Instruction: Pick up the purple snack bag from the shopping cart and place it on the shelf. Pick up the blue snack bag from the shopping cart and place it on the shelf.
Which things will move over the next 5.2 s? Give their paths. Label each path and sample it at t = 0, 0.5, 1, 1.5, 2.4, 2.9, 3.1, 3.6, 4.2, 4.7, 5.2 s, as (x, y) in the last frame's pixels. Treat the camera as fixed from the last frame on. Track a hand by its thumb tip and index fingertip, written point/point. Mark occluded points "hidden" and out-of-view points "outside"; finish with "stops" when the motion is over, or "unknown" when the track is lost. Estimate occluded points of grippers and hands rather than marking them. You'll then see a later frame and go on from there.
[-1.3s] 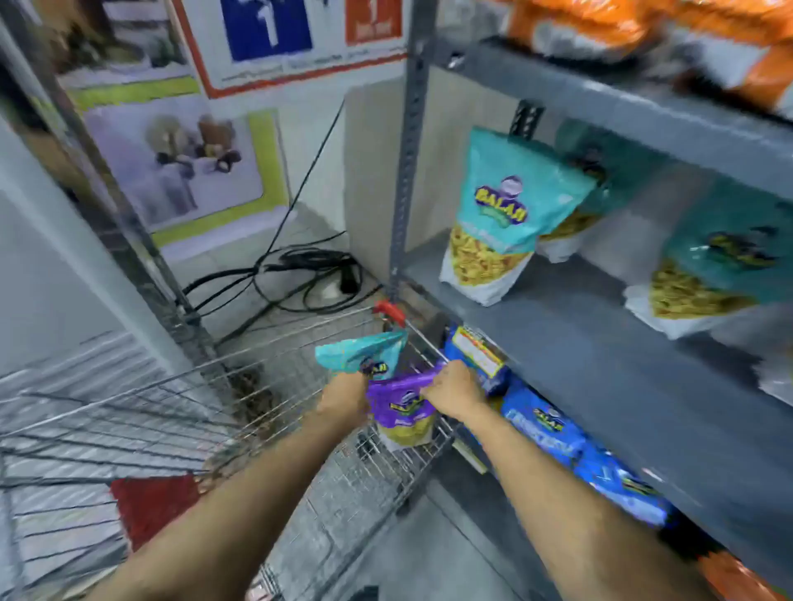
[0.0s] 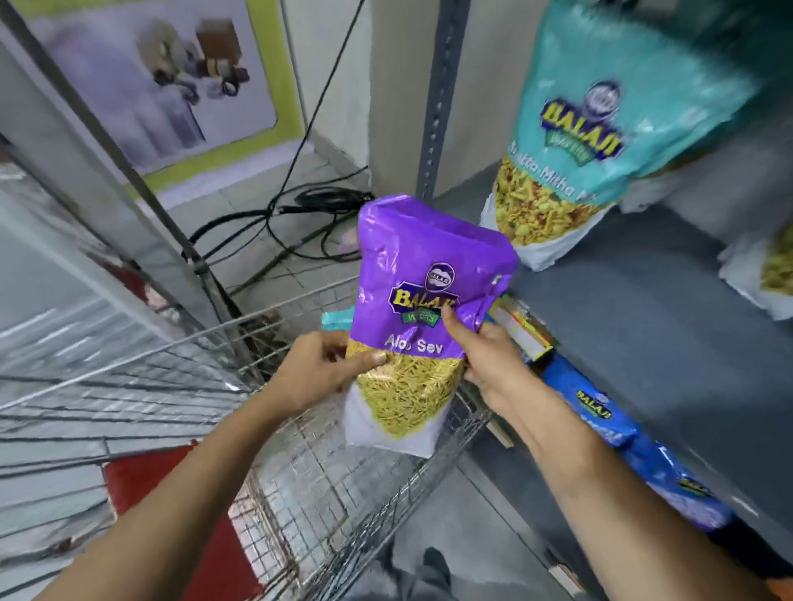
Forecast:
purple Balaji Aloo Sev snack bag: (418, 328) outside outside outside stops
teal Balaji Khatta Mitha snack bag: (337, 320) (337, 320) (337, 320) (337, 320) (382, 340) (394, 339) (444, 315) outside outside outside outside
left hand: (384, 356)/(384, 355) outside outside (630, 375)/(624, 364) (372, 350)/(370, 343) (377, 297)/(361, 330) (432, 270)/(409, 309) (769, 231)/(709, 265) (567, 283)/(535, 277) (555, 261)/(499, 211) (554, 269)/(489, 214)
right hand: (438, 312)/(431, 324) outside outside (781, 418)/outside (395, 354)/(403, 345) (408, 314)/(404, 318) (469, 297)/(459, 292) outside (687, 370)/(754, 333) (688, 369)/(739, 343) (688, 367)/(744, 343)

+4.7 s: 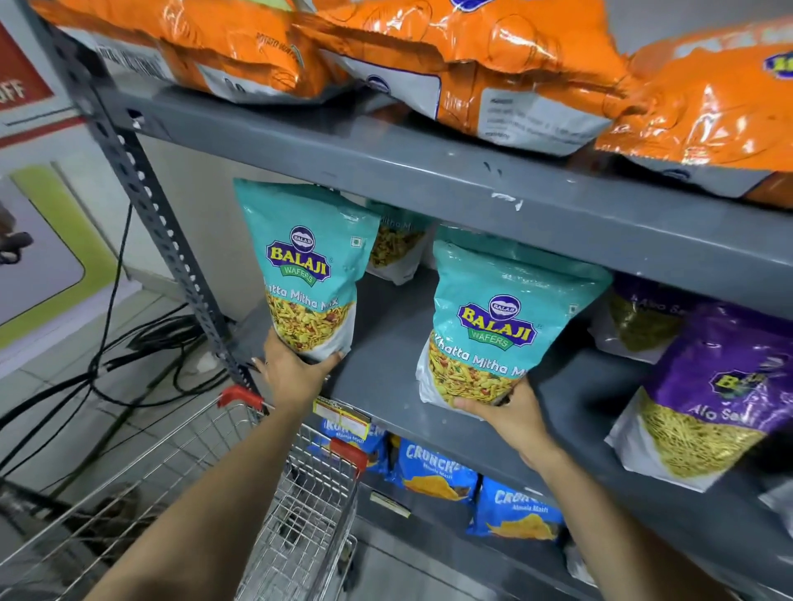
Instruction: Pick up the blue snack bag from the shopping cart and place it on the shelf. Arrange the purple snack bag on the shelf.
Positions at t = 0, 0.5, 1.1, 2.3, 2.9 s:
purple Balaji Aloo Sev snack bag: (781, 502) (781, 502) (781, 502) outside outside
left hand: (343, 351)/(286, 324) (342, 359)/(277, 330) (577, 480)/(569, 445) (694, 494)/(648, 429) (692, 494)/(655, 436)
right hand: (454, 405)/(487, 365) (452, 404)/(488, 364) (731, 526)/(765, 532) outside outside

